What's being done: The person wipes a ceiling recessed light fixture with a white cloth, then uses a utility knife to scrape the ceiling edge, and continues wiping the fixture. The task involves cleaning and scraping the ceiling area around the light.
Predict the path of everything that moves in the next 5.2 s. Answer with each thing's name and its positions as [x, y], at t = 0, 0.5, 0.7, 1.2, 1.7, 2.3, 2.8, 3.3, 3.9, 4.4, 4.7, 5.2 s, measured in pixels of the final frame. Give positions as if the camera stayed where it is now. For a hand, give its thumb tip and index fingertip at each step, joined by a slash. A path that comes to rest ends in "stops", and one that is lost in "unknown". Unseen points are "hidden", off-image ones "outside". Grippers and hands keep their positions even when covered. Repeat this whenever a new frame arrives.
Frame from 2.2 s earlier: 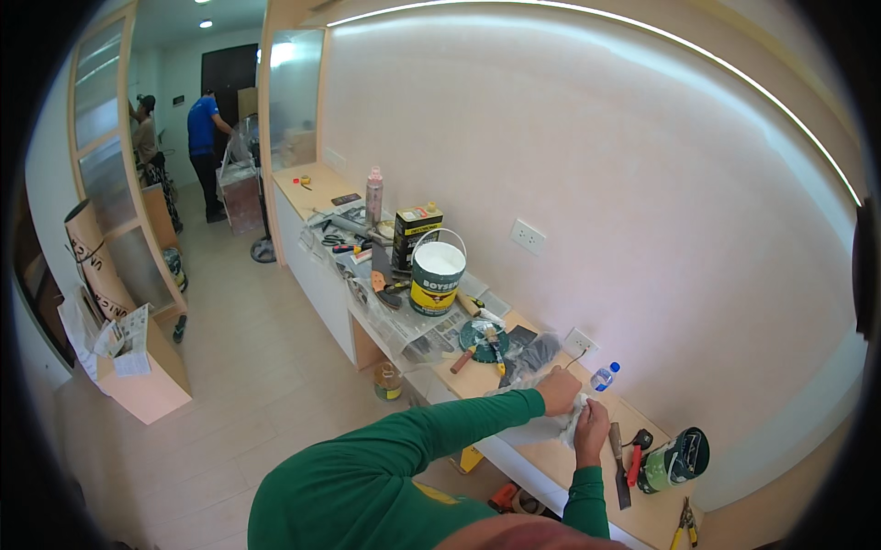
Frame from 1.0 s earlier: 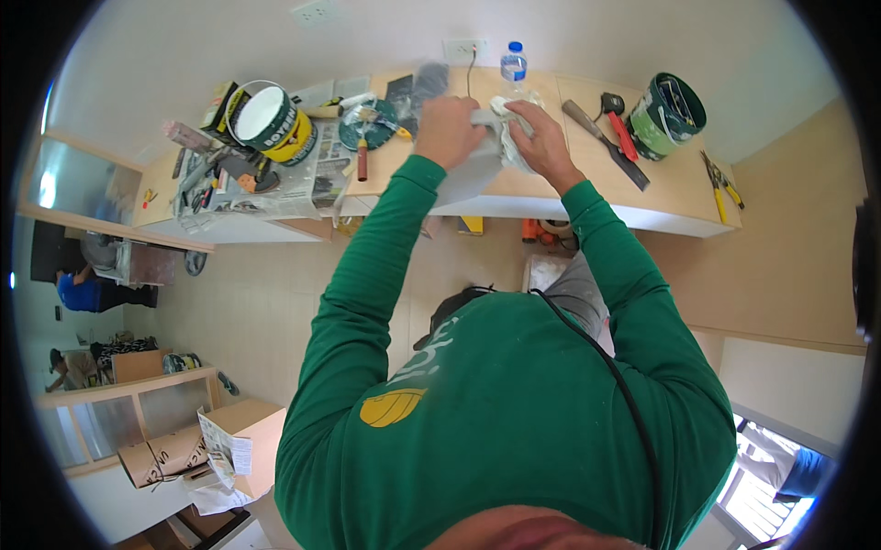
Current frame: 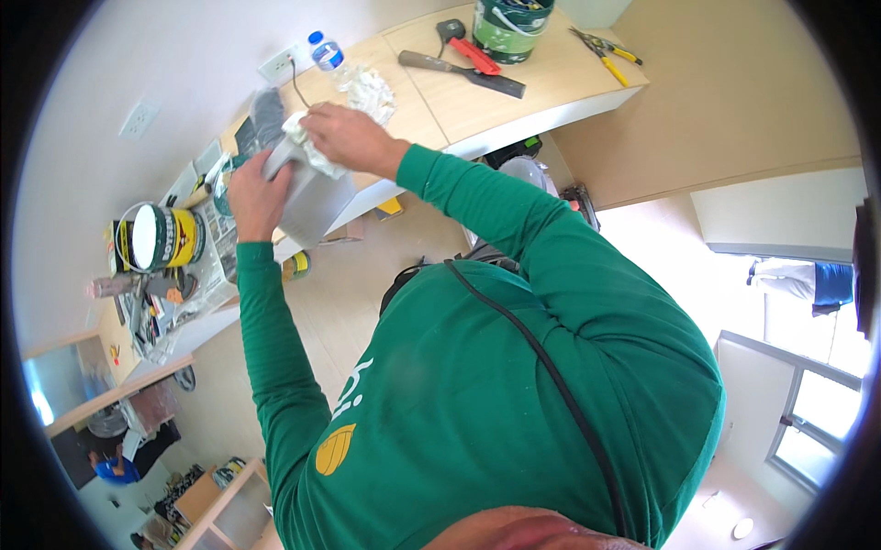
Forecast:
white cloth: [312, 144] [357, 126] [333, 131] [324, 110] [331, 112] [462, 83] outside hidden hidden hidden hidden hidden
translucent white plastic jug: [312, 195] [328, 168] [317, 178] [318, 170] [324, 168] [321, 152] [330, 148] [332, 117] stops
left hand: [287, 165]/[273, 153] [323, 134]/[310, 117] [308, 150]/[294, 134] [308, 132]/[293, 126] [312, 135]/[294, 126] [314, 139]/[292, 137] [305, 169]/[265, 161] unknown
right hand: [314, 138]/[307, 126] [358, 115]/[352, 101] [340, 120]/[328, 107] [316, 95]/[306, 85] [335, 96]/[321, 87] [474, 65]/[455, 64] outside unknown

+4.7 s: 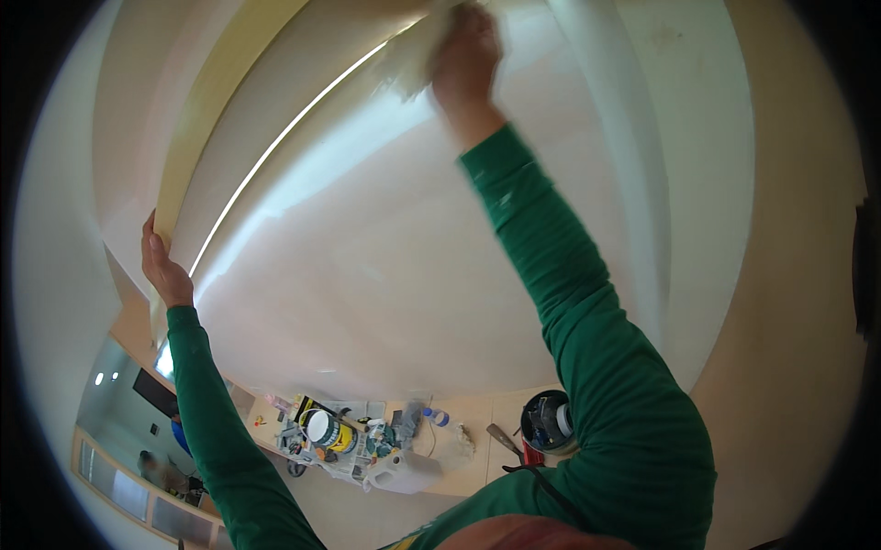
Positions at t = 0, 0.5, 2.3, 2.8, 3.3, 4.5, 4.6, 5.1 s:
white cloth: [413, 58] [423, 52] hidden [317, 138] hidden [299, 164] [316, 142] [260, 199]
left hand: [150, 235]/[158, 211] [152, 233]/[159, 214] [163, 219]/[167, 228] [161, 213]/[172, 222] [165, 201]/[170, 213] [143, 238]/[162, 230] [143, 242]/[160, 235] [143, 234]/[161, 226]

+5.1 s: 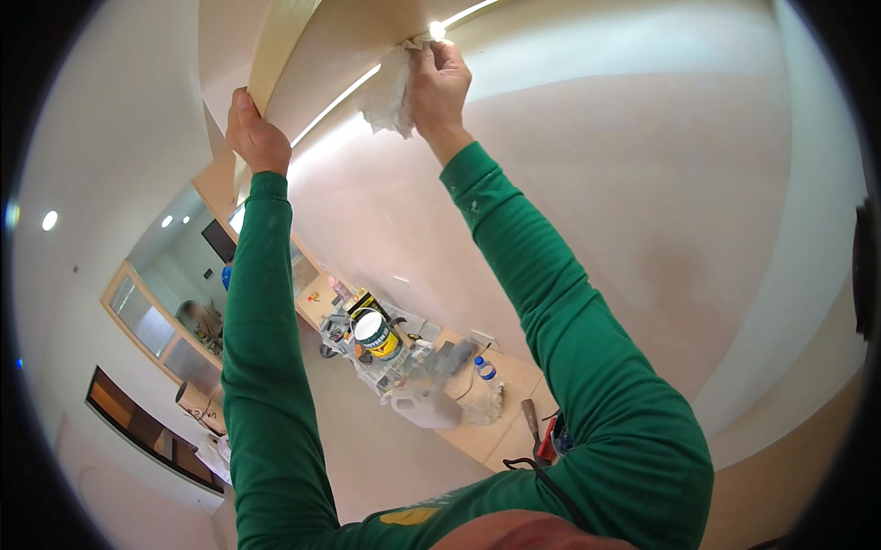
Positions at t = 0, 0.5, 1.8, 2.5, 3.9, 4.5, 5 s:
white cloth: [390, 91] [402, 85] [536, 25] [540, 22] [503, 70] [514, 53] [515, 79]
right hand: [429, 37]/[423, 40] [448, 29]/[434, 28] outside outside/[567, 3] [542, 0]/[529, 2] outside [546, 9]/[534, 8]

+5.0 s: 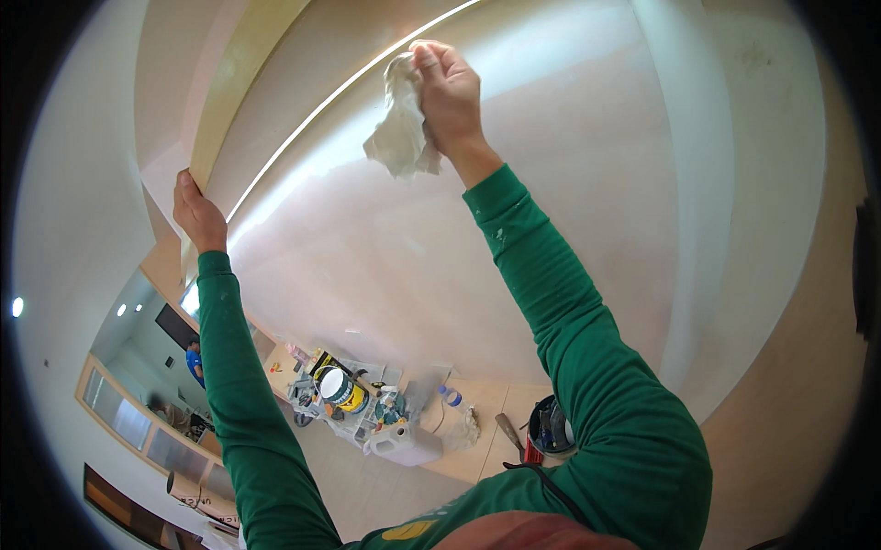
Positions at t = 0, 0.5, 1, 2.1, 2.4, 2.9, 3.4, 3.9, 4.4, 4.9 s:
white cloth: [402, 121] [530, 46] [577, 36] [535, 15] [574, 6] [550, 18] [514, 32] [519, 32] outside [524, 17]
right hand: [418, 54]/[410, 54] outside outside outside outside outside outside outside outside outside

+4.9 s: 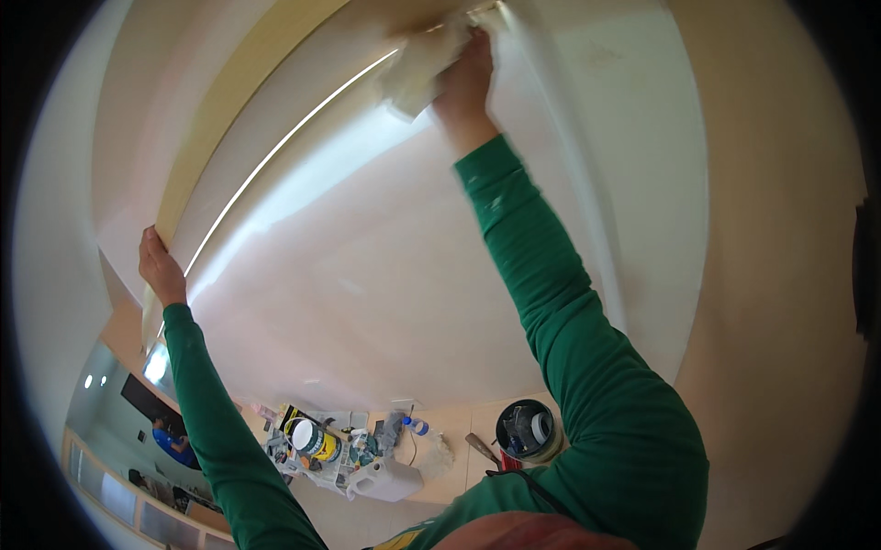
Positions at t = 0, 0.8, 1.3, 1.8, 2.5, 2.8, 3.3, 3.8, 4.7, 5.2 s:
white cloth: [421, 69] [416, 89] [464, 52] [406, 78] [433, 58] [426, 69] [427, 75] [435, 77] [447, 72] [409, 78]
right hand: [452, 27]/[441, 23] [468, 40]/[444, 30] [472, 27]/[456, 11] [465, 29]/[444, 19] [476, 22]/[458, 8] [468, 29]/[456, 13] [456, 35]/[445, 24] [473, 30]/[453, 14] [469, 30]/[450, 21] [447, 36]/[427, 31]

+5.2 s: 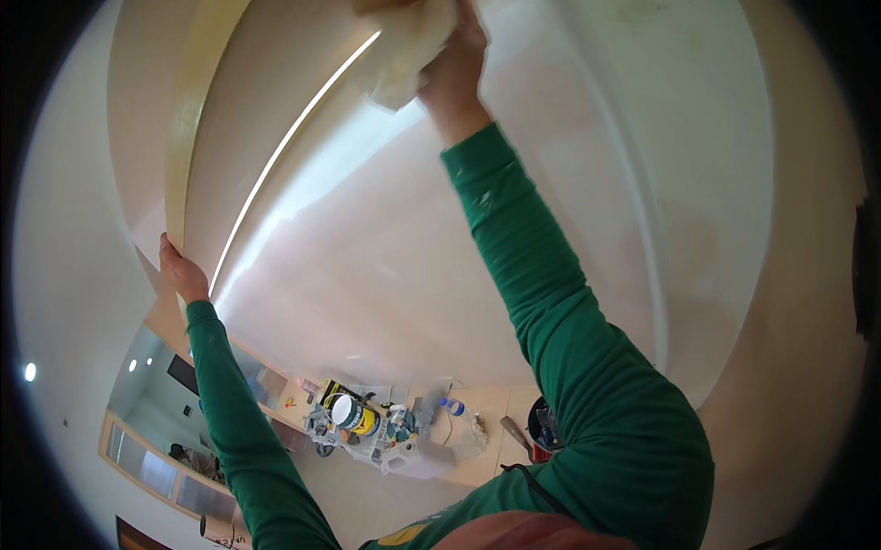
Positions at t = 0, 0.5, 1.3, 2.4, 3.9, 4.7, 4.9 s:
white cloth: [409, 52] [343, 119] [409, 64] [589, 341] outside outside outside
left hand: [163, 246]/[178, 235] [165, 237]/[181, 229] [174, 230]/[189, 226] [568, 326]/[592, 304] outside outside outside
right hand: outside [381, 45]/[373, 34] [439, 10]/[407, 7] outside unknown

